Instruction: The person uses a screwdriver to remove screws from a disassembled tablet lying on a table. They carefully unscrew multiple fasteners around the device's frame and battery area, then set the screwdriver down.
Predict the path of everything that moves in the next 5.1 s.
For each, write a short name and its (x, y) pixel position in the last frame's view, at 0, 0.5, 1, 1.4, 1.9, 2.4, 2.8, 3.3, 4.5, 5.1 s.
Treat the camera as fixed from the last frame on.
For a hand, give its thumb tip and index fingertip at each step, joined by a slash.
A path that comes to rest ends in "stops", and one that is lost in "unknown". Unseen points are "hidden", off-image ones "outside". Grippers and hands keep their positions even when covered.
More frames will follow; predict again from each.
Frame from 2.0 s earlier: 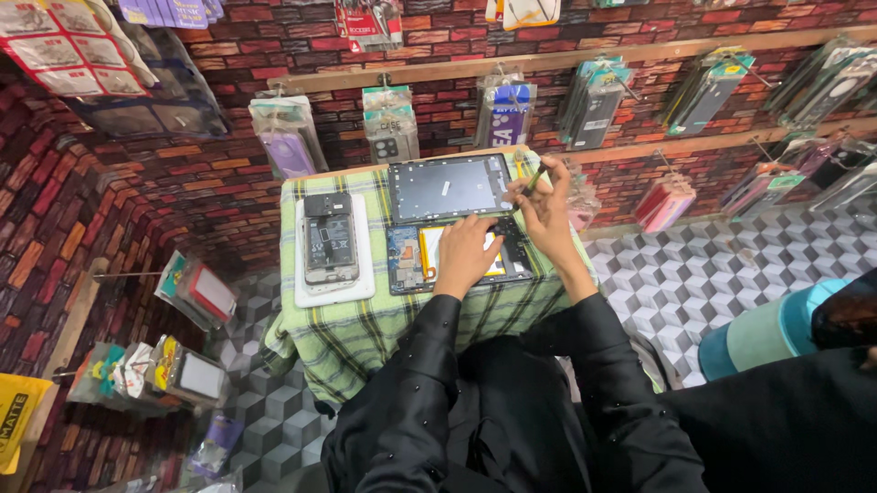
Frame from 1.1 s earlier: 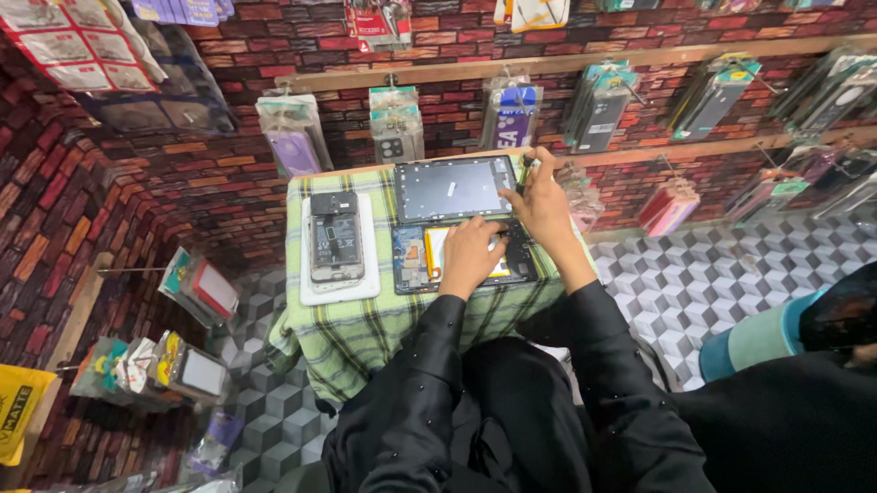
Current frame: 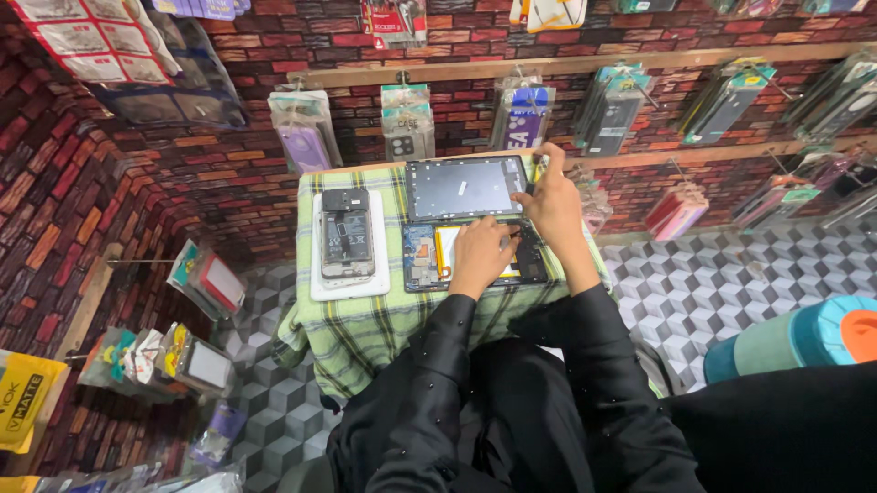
green and black precision screwdriver: (532, 181) (533, 190) (523, 199) (539, 197) (537, 194) (497, 167) (493, 179) (490, 182) (541, 203) (540, 203)
left hand: (518, 241)/(515, 232) (517, 243)/(512, 230) (514, 245)/(505, 235) (516, 243)/(508, 233) (517, 243)/(509, 232) (510, 246)/(504, 232) (506, 245)/(498, 238) (508, 245)/(497, 232) (506, 228)/(500, 219) (507, 227)/(500, 225)
right hand: (517, 199)/(542, 154) (521, 201)/(543, 162) (508, 195)/(530, 171) (524, 194)/(557, 168) (526, 199)/(557, 163) (485, 177)/(529, 138) (484, 187)/(522, 148) (482, 191)/(515, 150) (533, 205)/(573, 180) (532, 206)/(573, 181)

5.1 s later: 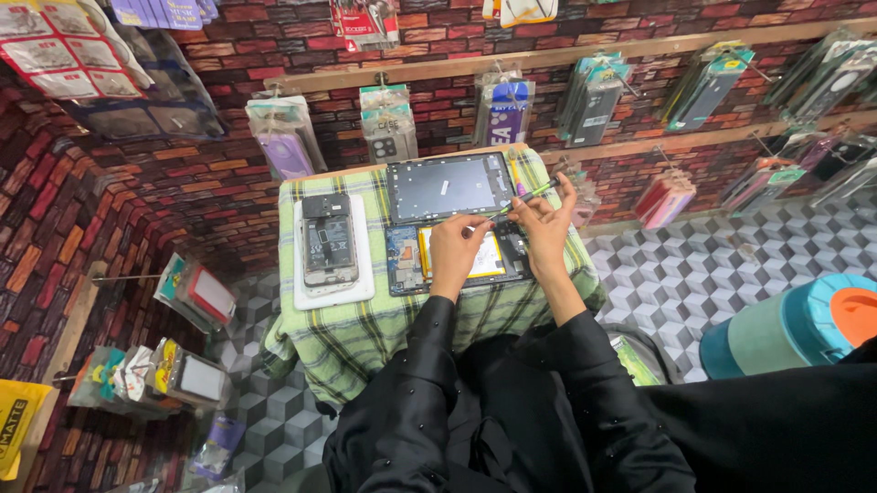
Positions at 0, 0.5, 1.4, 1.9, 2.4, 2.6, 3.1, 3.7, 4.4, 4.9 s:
green and black precision screwdriver: (523, 199) (524, 199) (525, 200) (526, 201) (527, 200) (528, 200) (553, 202) (542, 207) (537, 204) (530, 202)
left hand: (491, 224)/(484, 222) (490, 225)/(485, 223) (489, 226)/(486, 223) (491, 227)/(486, 224) (493, 226)/(485, 226) (492, 227)/(485, 227) (506, 241)/(497, 227) (511, 254)/(504, 236) stops
right hand: (516, 202)/(555, 174) (517, 203)/(557, 174) (518, 204)/(559, 174) (519, 206)/(561, 175) (519, 204)/(560, 174) (518, 204)/(561, 175) (541, 208)/(594, 176) (535, 216)/(567, 174) (522, 210)/(543, 176) (528, 212)/(541, 173)

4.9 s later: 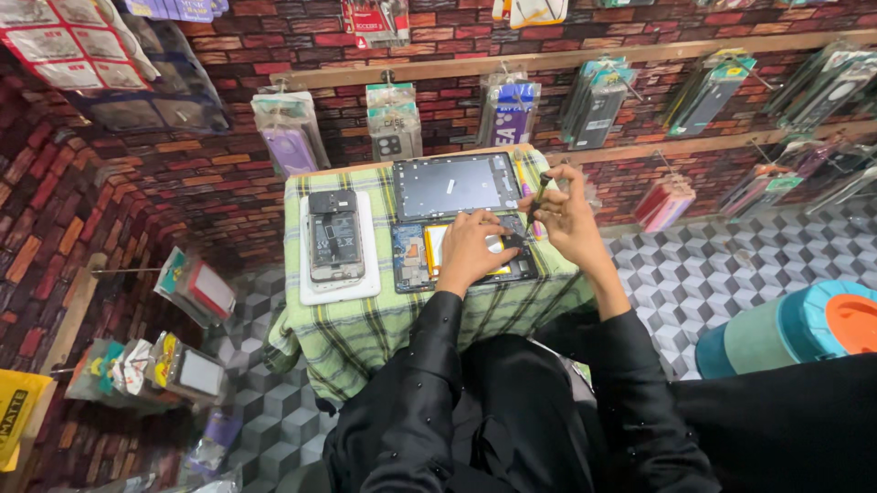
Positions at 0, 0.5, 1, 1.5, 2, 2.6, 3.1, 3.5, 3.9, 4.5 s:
green and black precision screwdriver: (536, 203) (540, 202) (537, 201) (547, 207) (524, 186) (456, 177) (454, 180) (457, 179) (458, 178) (467, 179)
left hand: (516, 254)/(508, 238) (517, 255)/(508, 238) (513, 253)/(506, 240) (510, 246)/(508, 240) (516, 272)/(506, 241) (514, 285)/(493, 255) stops
right hand: (533, 213)/(548, 175) (531, 211)/(552, 177) (523, 214)/(551, 174) (530, 217)/(568, 178) (509, 198)/(542, 149) (451, 192)/(476, 143) (450, 195)/(472, 146) (450, 195)/(473, 147) (453, 191)/(478, 145) (457, 193)/(492, 146)

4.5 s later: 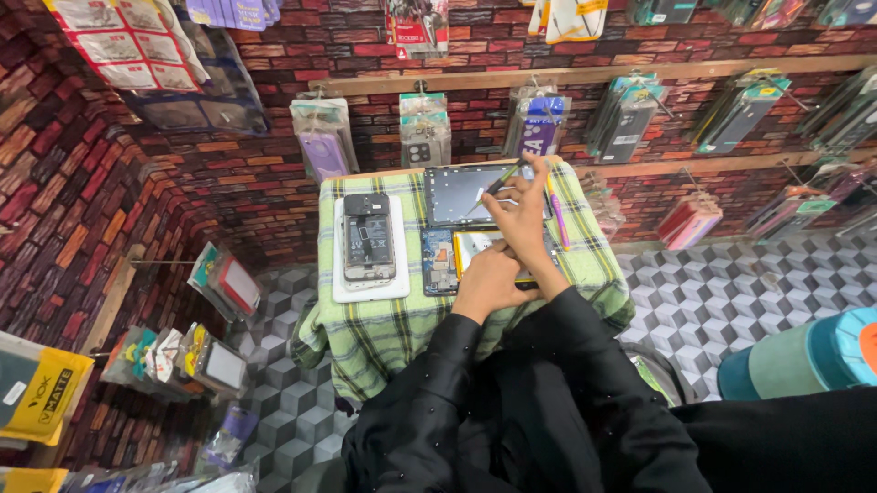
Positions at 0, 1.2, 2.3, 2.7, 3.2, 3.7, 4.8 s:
green and black precision screwdriver: (497, 186) (589, 237) (587, 239) (587, 240) (586, 240) (590, 238) (591, 245)
left hand: (543, 295)/(524, 261) (549, 292)/(545, 265) (549, 293)/(545, 265) (547, 292)/(550, 268) stops
right hand: (486, 199)/(525, 155) (581, 251)/(614, 199) (578, 255)/(609, 204) (580, 254)/(608, 203) (579, 254)/(609, 203) (583, 253)/(614, 203) (577, 263)/(616, 214)

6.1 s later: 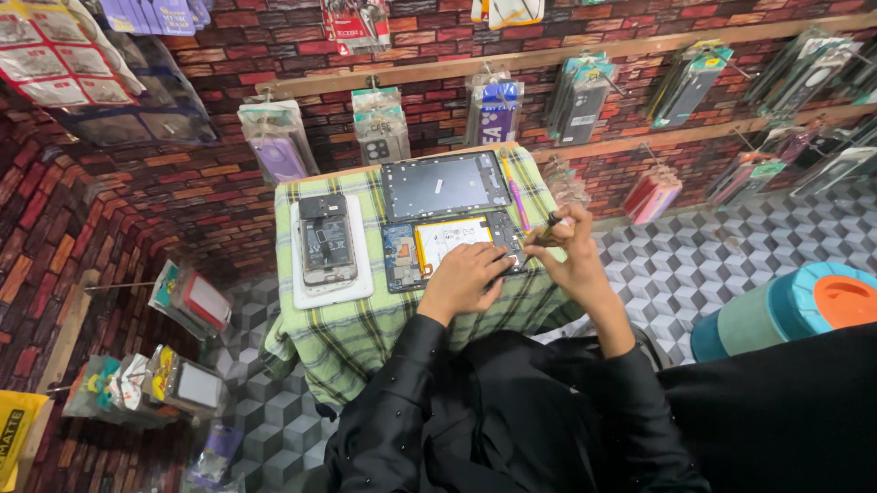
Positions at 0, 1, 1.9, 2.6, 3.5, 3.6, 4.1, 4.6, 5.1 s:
green and black precision screwdriver: (541, 233) (537, 242) (542, 239) (498, 176) (487, 180) (479, 183) (435, 221) (425, 225) (424, 227)
left hand: (498, 282)/(509, 260) (497, 281)/(507, 262) (412, 307)/(416, 285) (408, 331)/(410, 295) (409, 336)/(411, 295) (409, 337)/(410, 295) (407, 338)/(404, 289) stops
right hand: (526, 246)/(560, 213) (530, 254)/(559, 220) (523, 248)/(560, 212) (487, 184)/(513, 159) (475, 185)/(515, 150) (467, 189)/(506, 154) (424, 228)/(456, 192) (420, 233)/(446, 195) (417, 234)/(443, 194)

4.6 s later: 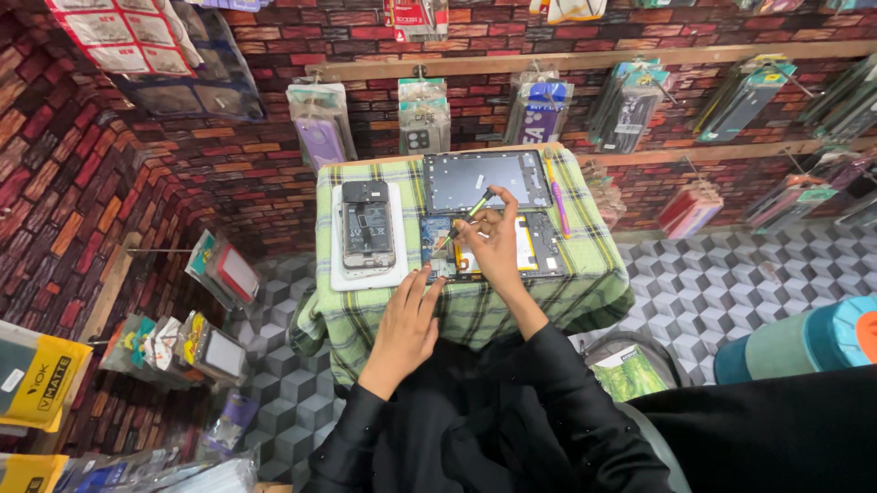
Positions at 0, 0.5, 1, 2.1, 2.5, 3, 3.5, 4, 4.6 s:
left hand: (434, 322)/(439, 276) (433, 325)/(441, 277) (434, 324)/(442, 276) (438, 316)/(440, 277) (448, 310)/(441, 272) (448, 311)/(441, 274) (447, 312)/(442, 275) stops

